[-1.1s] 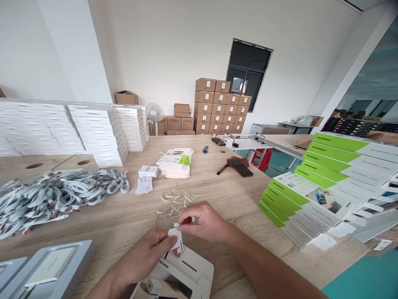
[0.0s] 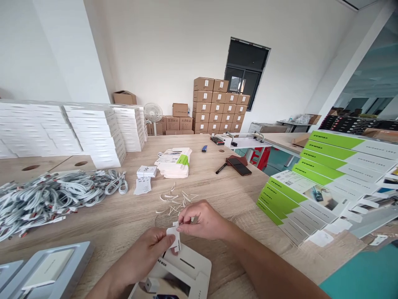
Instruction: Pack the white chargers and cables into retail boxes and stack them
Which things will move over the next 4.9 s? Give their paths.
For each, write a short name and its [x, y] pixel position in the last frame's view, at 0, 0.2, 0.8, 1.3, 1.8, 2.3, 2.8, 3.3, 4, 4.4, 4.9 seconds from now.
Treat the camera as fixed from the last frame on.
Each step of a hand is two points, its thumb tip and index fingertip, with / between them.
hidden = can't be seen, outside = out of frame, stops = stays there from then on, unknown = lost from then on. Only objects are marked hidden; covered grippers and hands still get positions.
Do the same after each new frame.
white and green retail box: [174, 278] [174, 278] [174, 278] [174, 278] [161, 259] [147, 265] [155, 259] [162, 255] [161, 257] [159, 259] [156, 245]
small white hang tab: [173, 237] [173, 236] [168, 225] [168, 218] [175, 210] [170, 214] hidden hidden hidden hidden hidden
left hand: [178, 233]/[176, 255] [177, 233]/[175, 255] [171, 223]/[171, 245] [171, 221]/[174, 235] [163, 222]/[162, 208] [162, 221]/[164, 221] [168, 222]/[167, 218] [168, 223]/[168, 215] [169, 221]/[168, 221] [169, 221]/[167, 227] [135, 210]/[178, 208]
right hand: [179, 230]/[184, 232] [179, 225]/[178, 224] [189, 210]/[189, 212] [177, 216]/[174, 215] [184, 209]/[178, 209] [180, 219]/[171, 224] [178, 221]/[174, 207] [179, 219]/[177, 205] [179, 219]/[177, 206] [180, 216]/[181, 211] [188, 199]/[189, 194]

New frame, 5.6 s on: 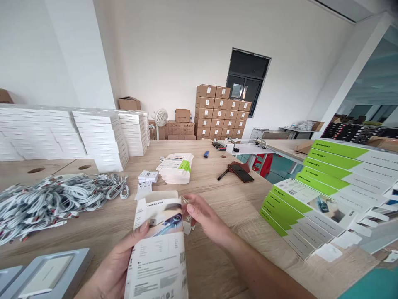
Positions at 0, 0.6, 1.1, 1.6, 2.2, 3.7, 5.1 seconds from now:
white and green retail box: [159, 249] [165, 236] [170, 250] [165, 260] [170, 260] [159, 253] [160, 253]
left hand: [156, 224]/[175, 224] [156, 210]/[143, 197] [155, 213]/[152, 208] [160, 225]/[165, 220] [166, 232]/[170, 224] [153, 216]/[152, 207] [154, 216]/[153, 207]
right hand: [188, 208]/[185, 208] [181, 220]/[171, 220] [186, 212]/[182, 204] [185, 213]/[182, 210] [187, 214]/[184, 212] [188, 212]/[186, 216] [183, 217]/[180, 211]

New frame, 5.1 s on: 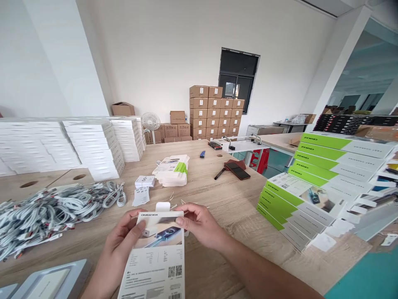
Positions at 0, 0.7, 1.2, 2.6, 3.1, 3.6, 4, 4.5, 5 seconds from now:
white and green retail box: [155, 257] [174, 280] [171, 264] hidden hidden [165, 204] [160, 202] [169, 213] [163, 238]
small white hang tab: [163, 207] hidden hidden hidden hidden [135, 220] [133, 224] [160, 248] hidden
tray with white charger and cable: [50, 283] [50, 283] [50, 283] outside [53, 263] [200, 183] [184, 183] hidden hidden
small white paper leaflet: [141, 196] [141, 196] [137, 199] outside [75, 225] hidden hidden hidden hidden
left hand: [148, 221]/[147, 212] [169, 287]/[180, 267] [169, 278]/[172, 262] unknown
right hand: [178, 220]/[175, 213] [153, 211]/[151, 210] [138, 201]/[140, 206] outside [79, 265]/[78, 216] [206, 188]/[210, 172] [192, 195]/[193, 177] [189, 195]/[195, 176] [176, 208]/[174, 194]

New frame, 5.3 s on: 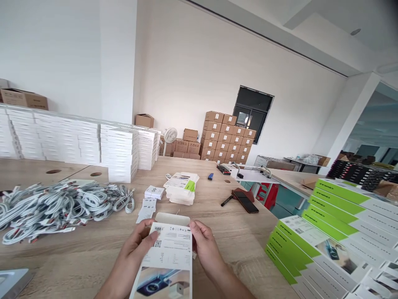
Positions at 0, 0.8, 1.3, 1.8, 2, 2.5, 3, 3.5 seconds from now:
white and green retail box: [165, 262] [169, 274] [166, 283] [163, 285] [160, 279] [156, 277] [154, 277] [167, 269]
left hand: [159, 230]/[158, 222] [167, 245]/[173, 239] [166, 245]/[170, 227] [165, 245]/[170, 237] [161, 236]/[163, 227] [159, 233]/[159, 226] [157, 233]/[158, 224] [159, 231]/[159, 221]
right hand: [192, 222]/[187, 234] [188, 232]/[186, 237] [181, 247]/[182, 247] [182, 246]/[181, 247] [187, 232]/[185, 236] [192, 233]/[186, 231] [193, 234]/[184, 231] [190, 228]/[185, 218]

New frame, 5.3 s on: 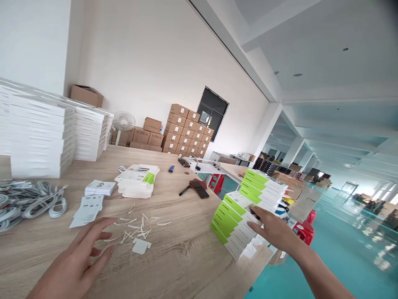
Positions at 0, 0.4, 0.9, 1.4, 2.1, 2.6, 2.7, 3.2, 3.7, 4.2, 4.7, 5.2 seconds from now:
white and green retail box: [139, 174] [139, 174] [134, 176] outside outside [121, 298] [121, 297] [117, 285] outside [126, 297] [127, 284] [127, 284]
small white hang tab: [141, 247] [141, 247] [141, 247] [141, 247] [141, 247] [141, 247] [141, 247] [139, 247] [138, 246] [144, 250] [124, 251] [121, 266]
right hand: [248, 220]/[249, 206] [208, 208]/[207, 192] [132, 193]/[134, 185] [116, 286]/[99, 266] [135, 269]/[135, 260] [138, 273]/[132, 278] [140, 260]/[136, 265] [144, 230]/[139, 235] [143, 253]/[146, 246] [148, 253]/[148, 246] [140, 238]/[131, 241] [130, 250]/[126, 246]

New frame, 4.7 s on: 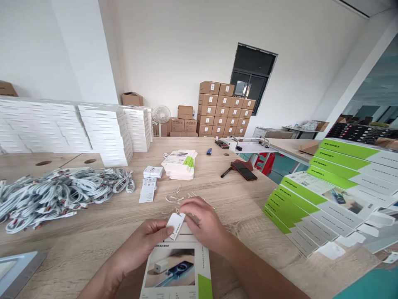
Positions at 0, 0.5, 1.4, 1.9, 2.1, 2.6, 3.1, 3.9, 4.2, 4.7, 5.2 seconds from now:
white and green retail box: [177, 267] [177, 267] [177, 267] [177, 267] [177, 267] [177, 267] [163, 263] [167, 261] stops
small white hang tab: [175, 225] [175, 237] [175, 240] [169, 221] [170, 219] [175, 216] [177, 217] hidden hidden hidden hidden
left hand: [178, 229]/[180, 240] [178, 233]/[165, 249] [178, 237]/[165, 251] [172, 216]/[170, 237] [173, 217]/[172, 238] [177, 224]/[175, 234] [168, 227]/[168, 223] [176, 230]/[175, 224] [176, 231]/[175, 220] [175, 226]/[176, 221] [174, 222]/[176, 219]
right hand: [187, 216]/[179, 217] [180, 225]/[177, 220] [180, 230]/[178, 232] [198, 205]/[197, 205] [200, 204]/[198, 205] [182, 217]/[180, 218] [184, 219]/[181, 225] [185, 230]/[180, 206] [185, 227]/[181, 210] [184, 226]/[181, 211] [183, 222]/[182, 211]

